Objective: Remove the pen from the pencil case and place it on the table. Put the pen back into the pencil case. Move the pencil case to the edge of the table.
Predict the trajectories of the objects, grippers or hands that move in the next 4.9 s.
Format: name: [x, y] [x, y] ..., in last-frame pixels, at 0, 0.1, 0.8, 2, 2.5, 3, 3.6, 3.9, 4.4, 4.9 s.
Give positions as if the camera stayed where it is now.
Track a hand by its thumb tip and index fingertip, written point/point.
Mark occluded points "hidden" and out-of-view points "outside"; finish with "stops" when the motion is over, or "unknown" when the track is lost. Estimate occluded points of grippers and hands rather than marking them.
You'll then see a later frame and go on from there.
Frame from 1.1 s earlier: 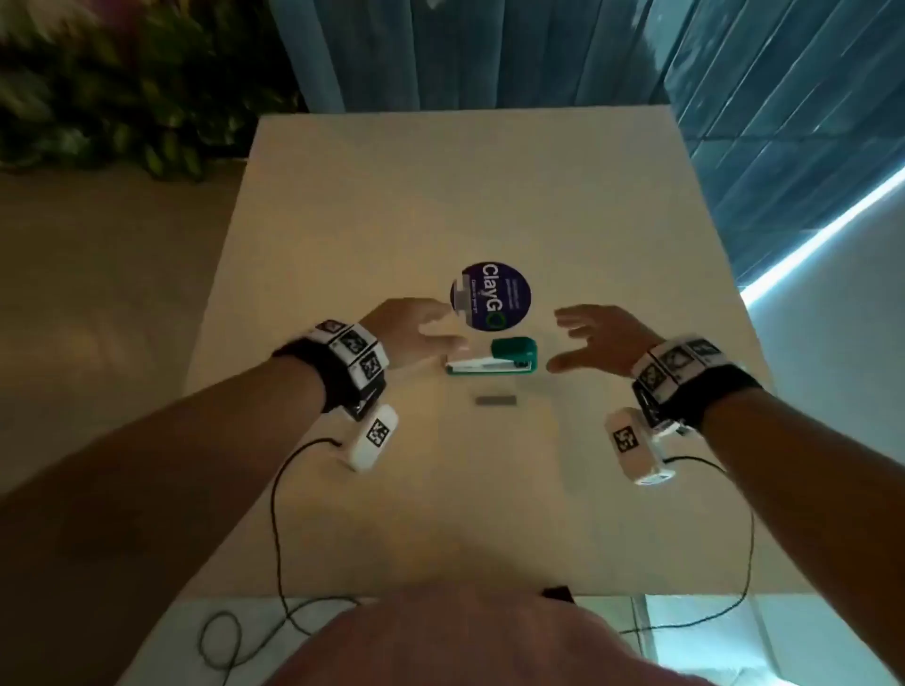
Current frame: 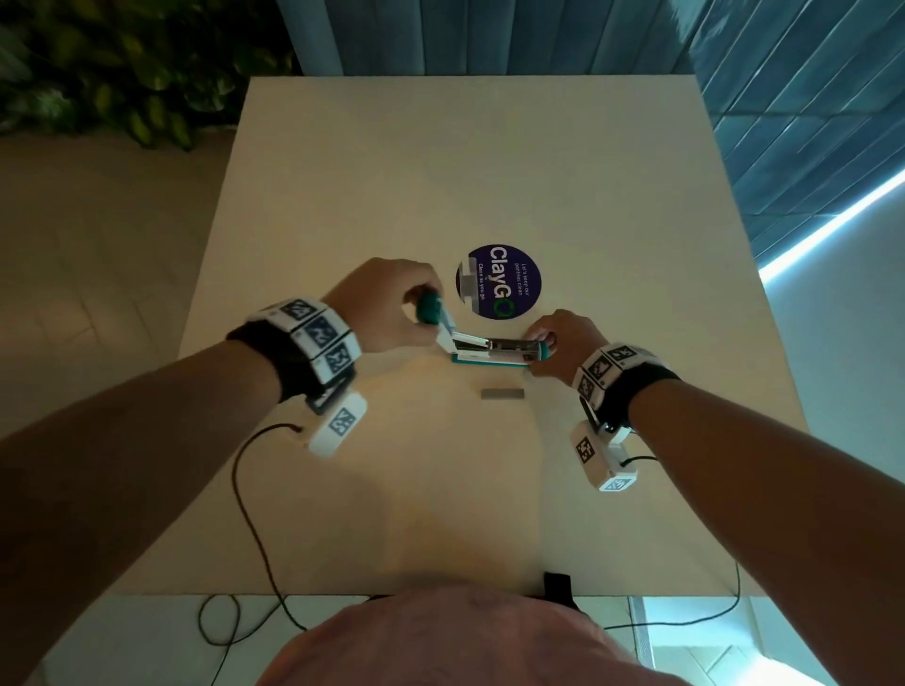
teal and white stapler: [488, 348] [477, 344] [456, 348] [443, 348] [442, 349] [456, 351] [493, 345] [519, 347] [520, 348] [510, 350]
strip of metal staples: [502, 393] [502, 393] [502, 393] [512, 344] [511, 343] hidden hidden hidden hidden hidden
left hand: [436, 336]/[440, 307] [405, 340]/[407, 313] [387, 359]/[389, 341] [382, 363]/[389, 340] [381, 362]/[389, 340] [384, 364]/[388, 336] [458, 336]/[460, 302] [522, 355]/[527, 324] [522, 355]/[527, 323] [483, 361]/[477, 338]
right hand: [528, 372]/[526, 342] [530, 370]/[527, 343] [517, 367]/[517, 330] [506, 350]/[499, 348] [506, 345]/[501, 355] [521, 380]/[524, 335] [531, 368]/[525, 342] [533, 362]/[532, 348] [531, 366]/[528, 345] [532, 380]/[552, 326]

